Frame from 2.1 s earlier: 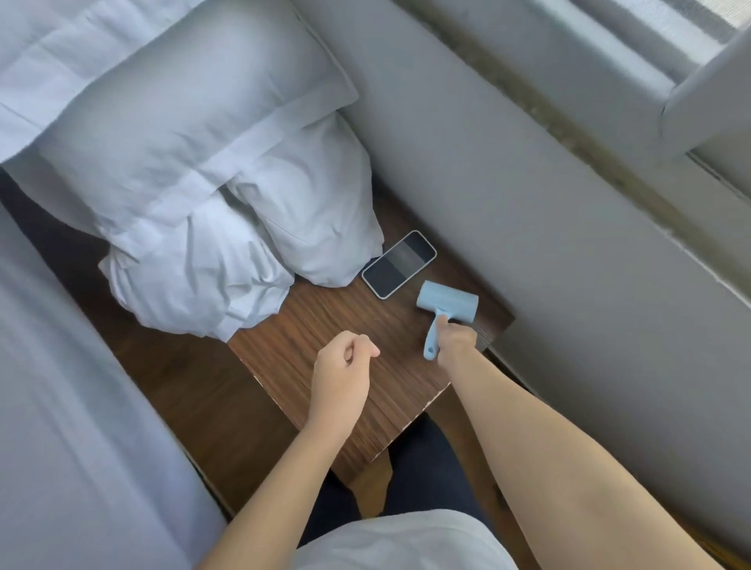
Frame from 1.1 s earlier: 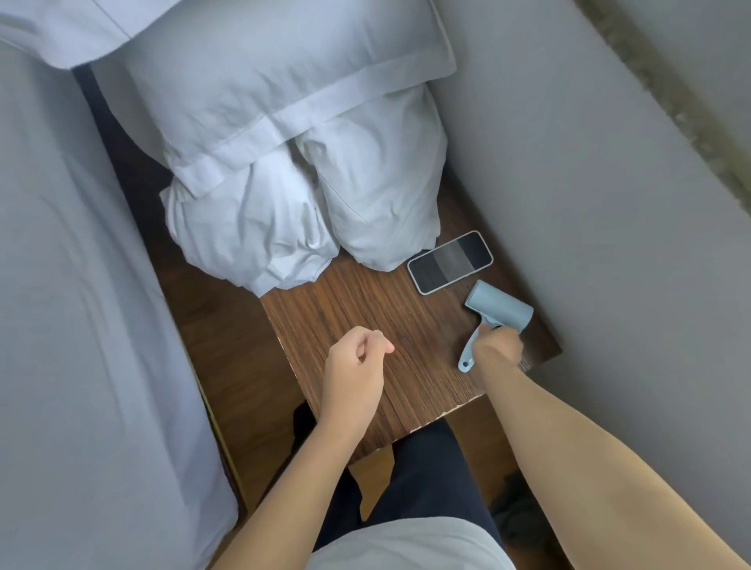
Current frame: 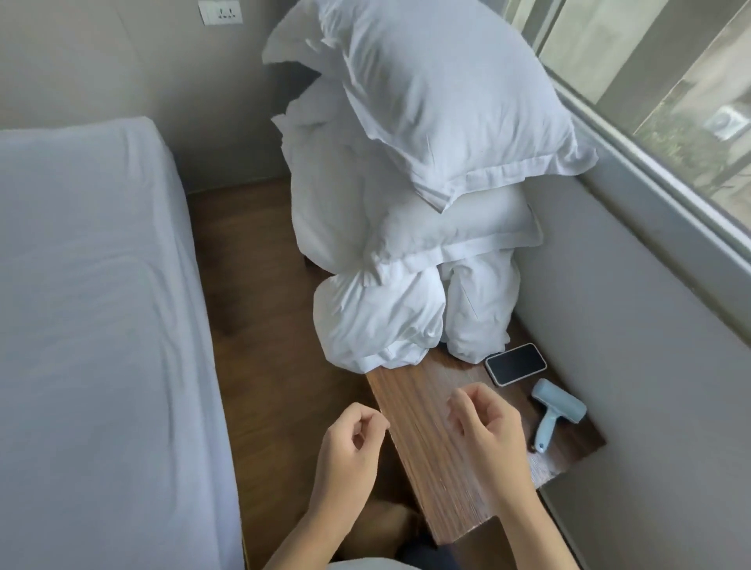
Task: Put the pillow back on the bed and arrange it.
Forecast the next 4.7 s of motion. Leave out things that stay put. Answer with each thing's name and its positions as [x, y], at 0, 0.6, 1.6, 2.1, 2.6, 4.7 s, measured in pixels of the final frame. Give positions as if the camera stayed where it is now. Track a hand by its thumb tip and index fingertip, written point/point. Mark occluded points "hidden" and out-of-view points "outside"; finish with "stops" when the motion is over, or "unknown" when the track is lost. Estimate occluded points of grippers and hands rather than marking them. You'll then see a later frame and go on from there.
white pillow: [440, 94] [440, 94] [424, 85] [410, 79] [390, 46] outside
left hand: [382, 417]/[390, 428] [381, 240]/[383, 253] outside [354, 0]/[351, 23] outside outside
right hand: [453, 390]/[446, 411] [465, 238]/[456, 249] [451, 119]/[496, 140] [449, 138]/[478, 177] [449, 89]/[472, 83] [71, 76]/[92, 72]

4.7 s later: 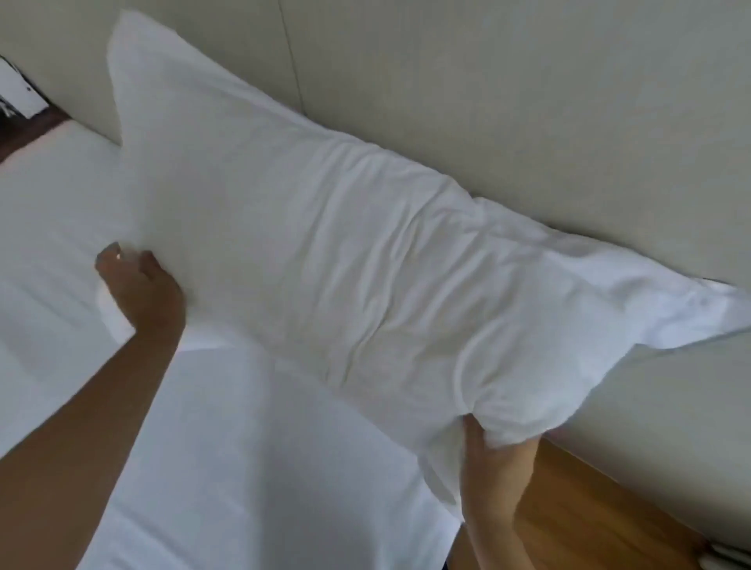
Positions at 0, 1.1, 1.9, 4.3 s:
white pillow: [370, 264] [230, 350] hidden hidden
left hand: [143, 268]/[133, 247] [205, 501]/[217, 500] unknown
right hand: [461, 429]/[505, 420] [345, 519]/[342, 502] unknown

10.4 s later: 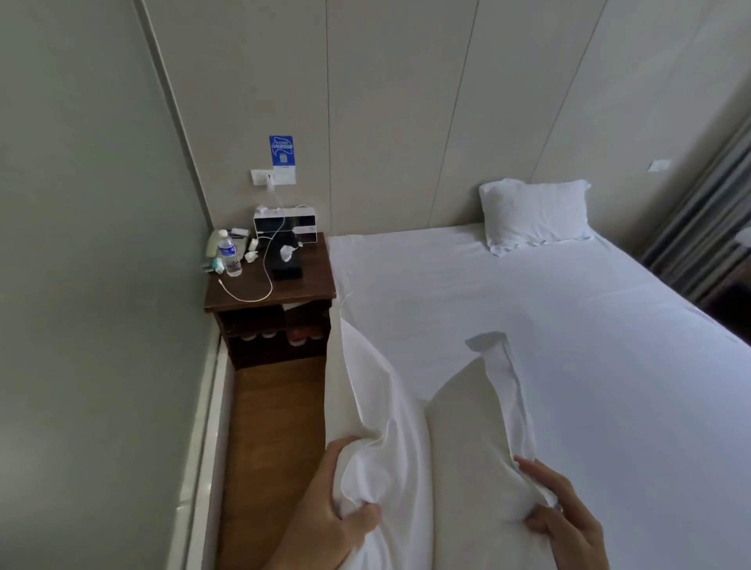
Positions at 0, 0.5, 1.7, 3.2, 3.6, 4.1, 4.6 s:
white pillow: [428, 470] [354, 241] [386, 189] [397, 172] hidden hidden hidden
left hand: [376, 513]/[369, 435] [321, 252]/[326, 223] [354, 205]/[341, 193] [377, 245]/[374, 247] [386, 327]/[379, 327] outside/[424, 566] outside
right hand: [536, 539]/[510, 478] [426, 277]/[430, 252] [430, 197]/[442, 198] [392, 289]/[388, 285] [376, 404]/[371, 390] outside unknown

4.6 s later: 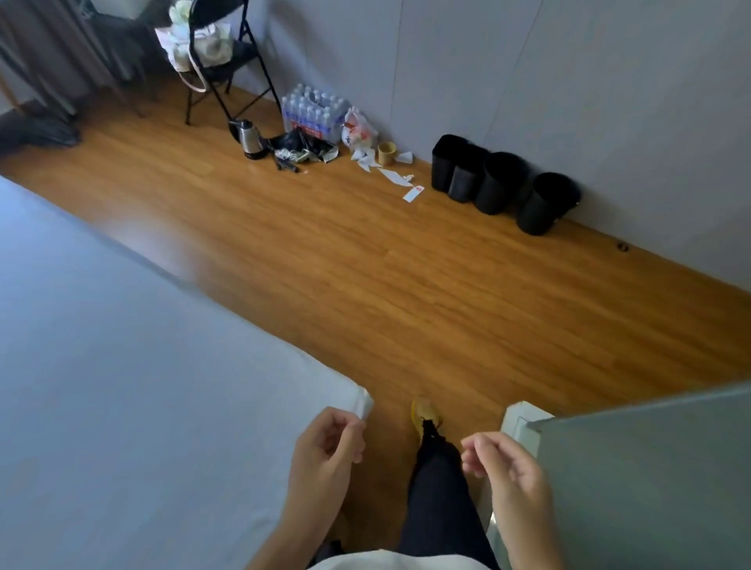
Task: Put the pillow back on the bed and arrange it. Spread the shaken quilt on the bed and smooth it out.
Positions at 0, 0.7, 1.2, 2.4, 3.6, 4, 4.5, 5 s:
left hand: [356, 425]/[362, 439] [377, 198]/[388, 194] [236, 87]/[245, 82] outside outside outside outside outside
right hand: [477, 441]/[461, 451] [441, 167]/[454, 175] [275, 66]/[291, 70] outside outside outside outside outside

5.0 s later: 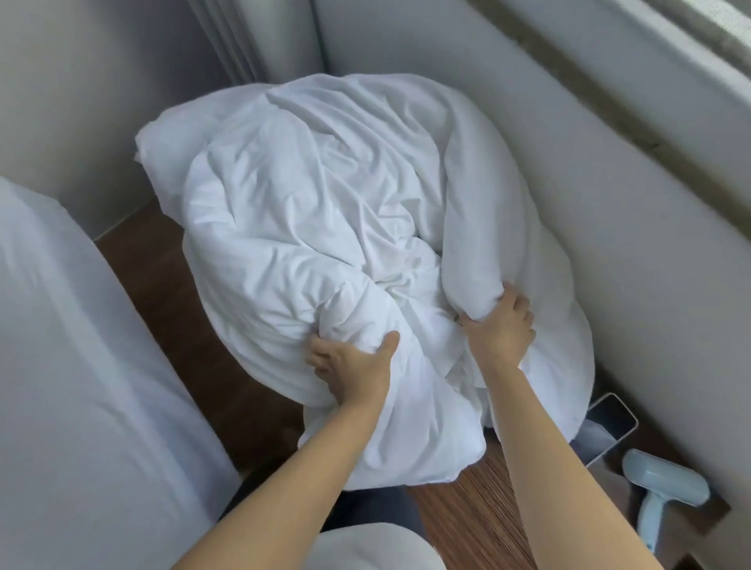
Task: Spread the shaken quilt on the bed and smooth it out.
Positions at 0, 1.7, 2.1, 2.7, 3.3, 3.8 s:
white quilt: [370, 259] outside outside outside outside outside

